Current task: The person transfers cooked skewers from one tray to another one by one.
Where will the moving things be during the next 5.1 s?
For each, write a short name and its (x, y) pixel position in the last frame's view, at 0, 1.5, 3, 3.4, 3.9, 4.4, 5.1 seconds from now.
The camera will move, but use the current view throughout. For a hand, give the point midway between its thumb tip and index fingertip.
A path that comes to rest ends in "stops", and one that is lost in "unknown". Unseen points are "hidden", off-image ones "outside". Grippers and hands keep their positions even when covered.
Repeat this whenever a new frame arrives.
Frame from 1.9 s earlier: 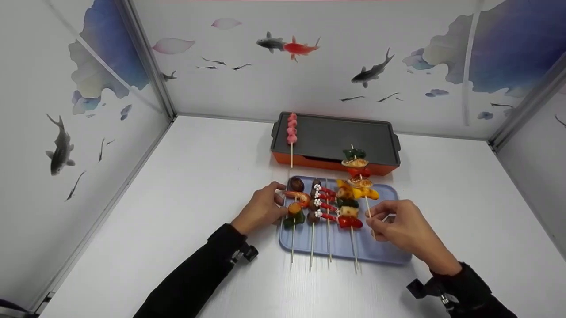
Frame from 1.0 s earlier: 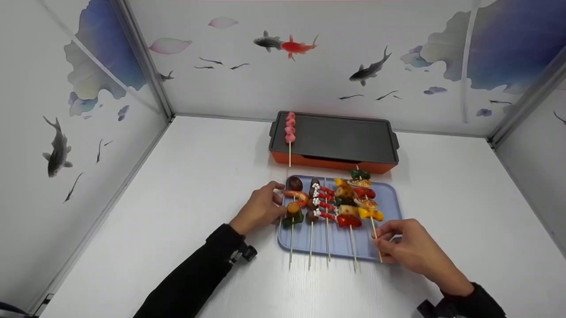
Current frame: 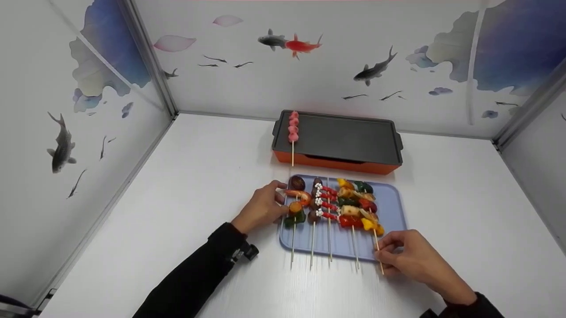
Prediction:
right hand: (379, 253) (380, 247) (374, 186) (356, 172) (334, 161) (317, 156) (298, 154)

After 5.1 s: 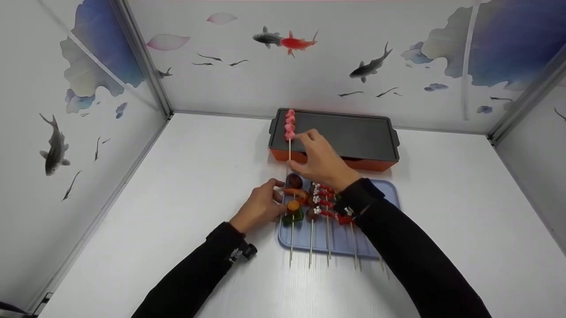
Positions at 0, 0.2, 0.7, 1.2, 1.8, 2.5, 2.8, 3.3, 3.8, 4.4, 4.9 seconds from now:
pink meatball skewer: (290, 133) (290, 133) (290, 133) (291, 135) (292, 139) (295, 140) (297, 141) (305, 137) (321, 134) (340, 144) (353, 157)
right hand: (295, 152) (289, 151) (289, 156) (297, 161) (303, 166) (306, 167) (308, 167) (317, 166) (332, 165) (350, 177) (364, 194)

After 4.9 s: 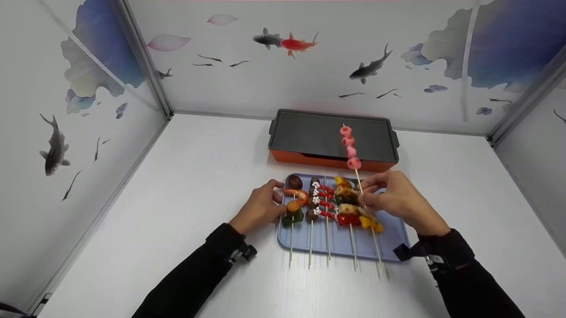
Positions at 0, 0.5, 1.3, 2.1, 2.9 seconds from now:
pink meatball skewer: (353, 158) (367, 175) (382, 195) (386, 209) (385, 215)
right hand: (363, 195) (377, 214) (392, 235) (396, 247) (397, 252)

